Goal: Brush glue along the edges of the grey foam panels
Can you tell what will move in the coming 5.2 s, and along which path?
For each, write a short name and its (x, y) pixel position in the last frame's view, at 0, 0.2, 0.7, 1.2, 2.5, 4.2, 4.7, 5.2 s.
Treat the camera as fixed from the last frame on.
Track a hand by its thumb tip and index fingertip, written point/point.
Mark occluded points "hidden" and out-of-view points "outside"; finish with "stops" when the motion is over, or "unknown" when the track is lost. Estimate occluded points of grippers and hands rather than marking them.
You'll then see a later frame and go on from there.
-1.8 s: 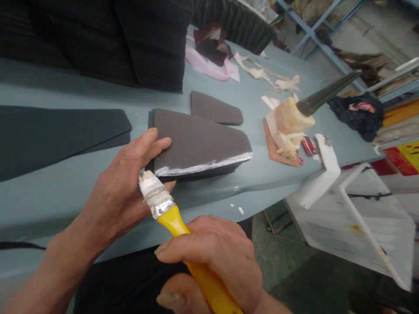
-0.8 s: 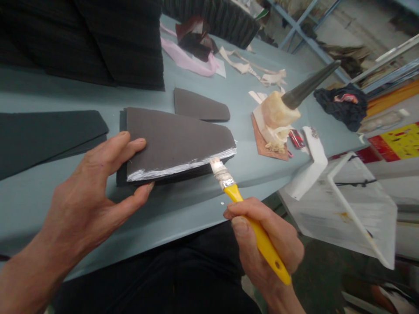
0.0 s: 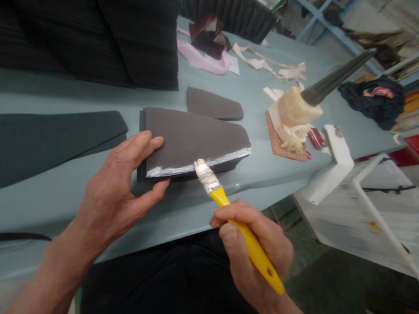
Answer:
yellow-handled glue brush: (232, 218) (207, 230) (183, 241) (278, 205) (291, 207) (290, 199) (290, 197) (293, 201)
grey tapered foam panel: (195, 142) (195, 143) (194, 142) (195, 142) (210, 139) hidden hidden (137, 119)
left hand: (164, 177)/(157, 131) (162, 177)/(156, 133) (162, 177)/(154, 132) (170, 177)/(177, 148) (216, 166)/(202, 140) unknown
right hand: (218, 222)/(213, 223) (186, 245)/(181, 240) (167, 270)/(156, 265) (270, 212)/(259, 213) (282, 209)/(277, 208) (284, 200)/(275, 199) stops

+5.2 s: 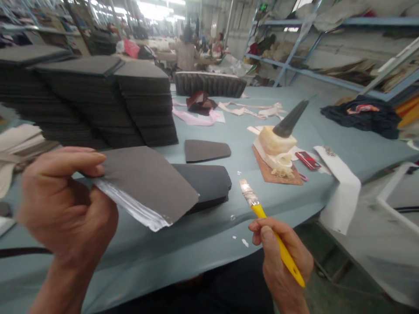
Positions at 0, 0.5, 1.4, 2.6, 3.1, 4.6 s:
yellow-handled glue brush: (267, 227) (242, 203) (252, 196) (230, 210) (226, 206) (236, 237)
grey tapered foam panel: (144, 181) (122, 243) (171, 215) (184, 190) (192, 188) (195, 190)
left hand: (114, 192)/(111, 161) (82, 208)/(66, 195) unknown
right hand: (261, 226)/(254, 228) (213, 213)/(210, 206) (213, 205)/(206, 201) (206, 220)/(204, 205) (203, 216)/(199, 201) (230, 244)/(230, 240)

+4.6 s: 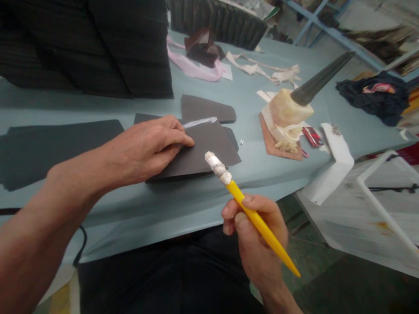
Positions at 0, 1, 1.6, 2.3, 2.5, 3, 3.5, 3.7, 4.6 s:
yellow-handled glue brush: (245, 205) (220, 188) (240, 189) (228, 192) (239, 187) (226, 195) (239, 194) (234, 197) (240, 196)
left hand: (181, 147)/(194, 150) (190, 148)/(188, 146) (193, 148)/(194, 143) (192, 148)/(196, 143) (192, 150)/(197, 142) (193, 150)/(198, 142) stops
right hand: (235, 212)/(238, 208) (216, 199)/(218, 186) (243, 195)/(229, 195) (228, 194)/(219, 195) (237, 188)/(226, 191) (227, 196)/(215, 204) (239, 189)/(221, 197) (234, 192)/(216, 202) (239, 198)/(227, 199)

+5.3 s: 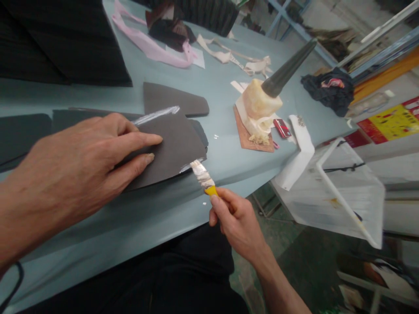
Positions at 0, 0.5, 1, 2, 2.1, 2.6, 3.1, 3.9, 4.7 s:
yellow-handled glue brush: (212, 192) (212, 190) (214, 190) (213, 189) (205, 192) (194, 196) (211, 198) (197, 211) (188, 211)
right hand: (209, 195)/(200, 196) (213, 193)/(202, 195) (211, 192)/(202, 196) (213, 195)/(198, 195) (206, 198)/(191, 200) (200, 195)/(178, 204) (215, 198)/(190, 215) (206, 203)/(183, 224) (194, 204)/(172, 228)

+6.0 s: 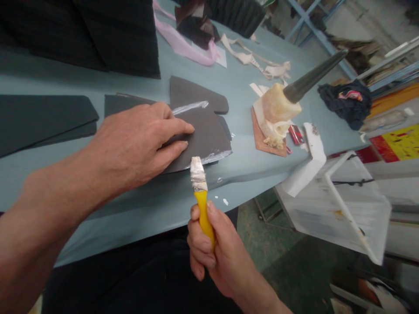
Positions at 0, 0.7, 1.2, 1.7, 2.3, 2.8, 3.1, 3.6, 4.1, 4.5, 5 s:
yellow-handled glue brush: (202, 203) (185, 220) (180, 220) (161, 230) (158, 233) (150, 239) (166, 223) (161, 227) (156, 241) (127, 256) (125, 251)
right hand: (206, 201)/(189, 219) (190, 212)/(172, 237) (184, 216)/(162, 240) (167, 222)/(144, 246) (160, 235)/(143, 252) (142, 242)/(131, 266) (154, 230)/(148, 249) (141, 230)/(141, 254) (136, 243)/(127, 271) (97, 264)/(90, 292) (100, 257)/(88, 284)

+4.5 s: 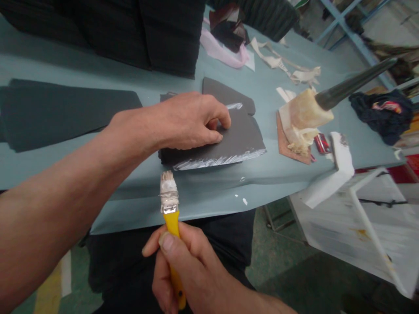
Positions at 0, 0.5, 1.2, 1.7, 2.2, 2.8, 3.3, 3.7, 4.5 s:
yellow-handled glue brush: (173, 229) (166, 225) (262, 210) (251, 207) (236, 214) (212, 223) (186, 229) (163, 233) (159, 235)
right hand: (156, 228)/(143, 253) (150, 226)/(137, 248) (261, 195)/(233, 214) (249, 189)/(225, 209) (232, 195)/(209, 219) (209, 202)/(181, 234) (178, 205)/(157, 243) (149, 209)/(133, 253) (143, 224)/(126, 267)

